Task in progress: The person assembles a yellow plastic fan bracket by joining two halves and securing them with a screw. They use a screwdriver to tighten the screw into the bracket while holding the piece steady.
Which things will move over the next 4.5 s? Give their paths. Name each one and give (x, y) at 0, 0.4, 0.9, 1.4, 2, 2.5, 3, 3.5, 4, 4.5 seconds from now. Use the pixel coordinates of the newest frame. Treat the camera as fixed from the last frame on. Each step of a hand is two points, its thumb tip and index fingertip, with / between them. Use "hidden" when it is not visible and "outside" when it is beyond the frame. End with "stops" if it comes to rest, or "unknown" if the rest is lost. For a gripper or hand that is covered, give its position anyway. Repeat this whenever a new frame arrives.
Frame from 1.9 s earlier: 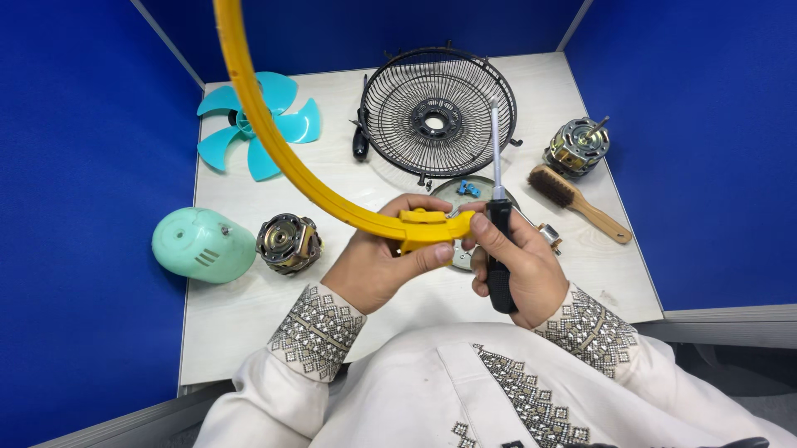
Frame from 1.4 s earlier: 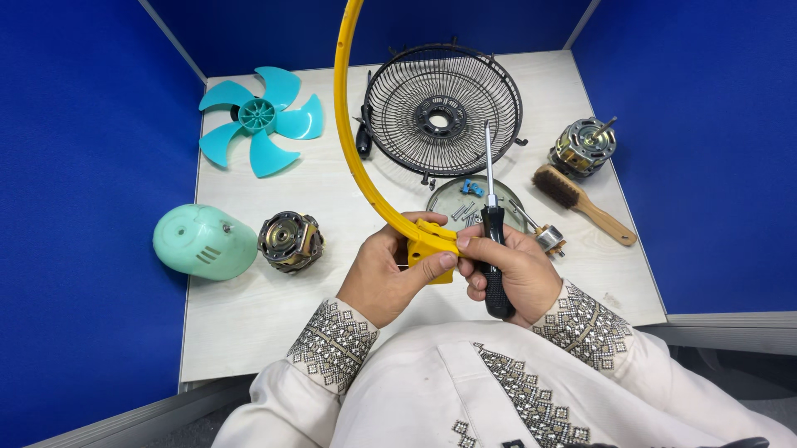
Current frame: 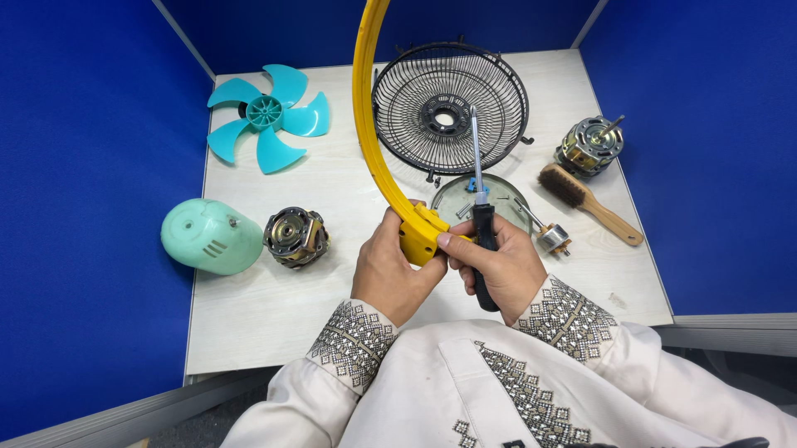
yellow curved plastic fan bracket: (372, 152) (377, 148) (369, 139) (378, 136) (357, 112) (360, 93) (347, 117) (285, 144) (204, 141) (197, 130)
black-handled screwdriver: (482, 212) (484, 212) (483, 205) (483, 205) (464, 162) (466, 143) (469, 150) (480, 180) (492, 234) (492, 224)
left hand: (444, 253)/(417, 209) (442, 258)/(423, 217) (449, 247)/(419, 205) (440, 249)/(418, 200) (422, 205)/(397, 190) (423, 201)/(392, 143) (415, 193)/(415, 175) (422, 203)/(411, 182) (401, 181)/(385, 151) (411, 172)/(393, 137)
right hand: (447, 241)/(453, 236) (447, 245)/(457, 244) (446, 235)/(454, 233) (446, 235)/(454, 235) (423, 190)/(429, 193) (432, 177)/(435, 171) (447, 170)/(443, 183) (471, 206)/(456, 191) (521, 280)/(500, 220) (517, 271)/(495, 207)

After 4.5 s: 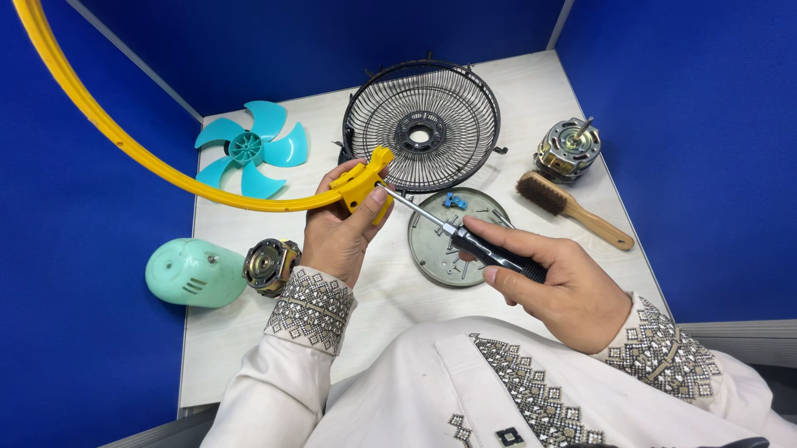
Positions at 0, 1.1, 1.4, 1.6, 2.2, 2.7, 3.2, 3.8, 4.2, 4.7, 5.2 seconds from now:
yellow curved plastic fan bracket: (174, 177) (222, 175) (180, 211) (191, 209) (160, 213) (157, 206) (176, 187) (212, 201) (234, 204) (236, 204) (253, 199)
black-handled screwdriver: (461, 235) (456, 242) (452, 247) (458, 250) (462, 241) (460, 245) (453, 233) (444, 248) (453, 253) (456, 263) (451, 256)
left hand: (381, 194)/(363, 163) (378, 206)/(357, 172) (376, 205)/(358, 177) (382, 205)/(371, 168) (373, 171)/(365, 144) (368, 178)/(368, 147) (352, 162)/(358, 139) (363, 194)/(356, 165) (376, 207)/(373, 180) (370, 215)/(371, 189) (372, 210)/(368, 187)
right hand: (488, 279)/(463, 219) (498, 251)/(463, 237) (483, 282)/(466, 249) (488, 284)/(470, 240) (487, 263)/(466, 243) (489, 287)/(470, 230) (479, 268)/(463, 232) (484, 263)/(463, 250) (476, 278)/(468, 247) (489, 257)/(460, 281) (480, 289)/(471, 251)

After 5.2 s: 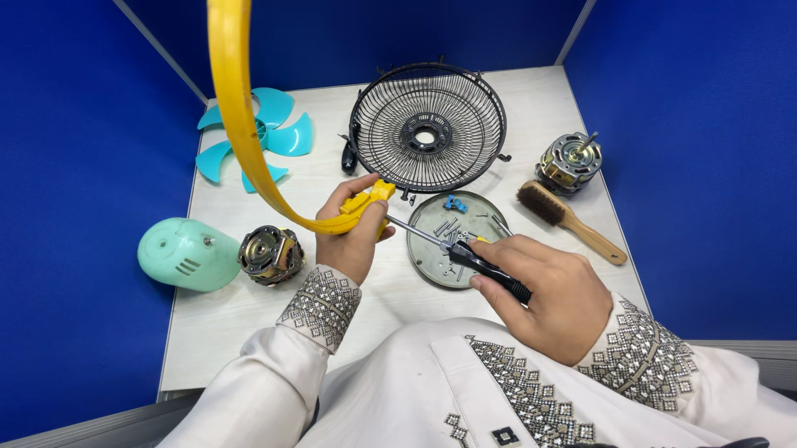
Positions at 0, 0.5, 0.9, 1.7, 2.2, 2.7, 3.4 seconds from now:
yellow curved plastic fan bracket: (261, 178) (235, 168) (240, 175) (242, 155) (253, 177) (225, 174) (206, 162)
black-handled screwdriver: (457, 251) (464, 249) (456, 250) (454, 238) (450, 249) (446, 253) (446, 227)
left hand: (380, 200)/(377, 178) (379, 196)/(381, 175) (377, 195)/(373, 173) (372, 177)/(373, 156) (377, 198)/(376, 176) (367, 192)/(369, 170) (349, 166)/(362, 137)
right hand: (483, 287)/(477, 248) (501, 254)/(487, 258) (489, 268)/(476, 249) (488, 234)/(480, 254) (475, 281)/(461, 240) (487, 254)/(465, 266) (471, 253)/(455, 221)

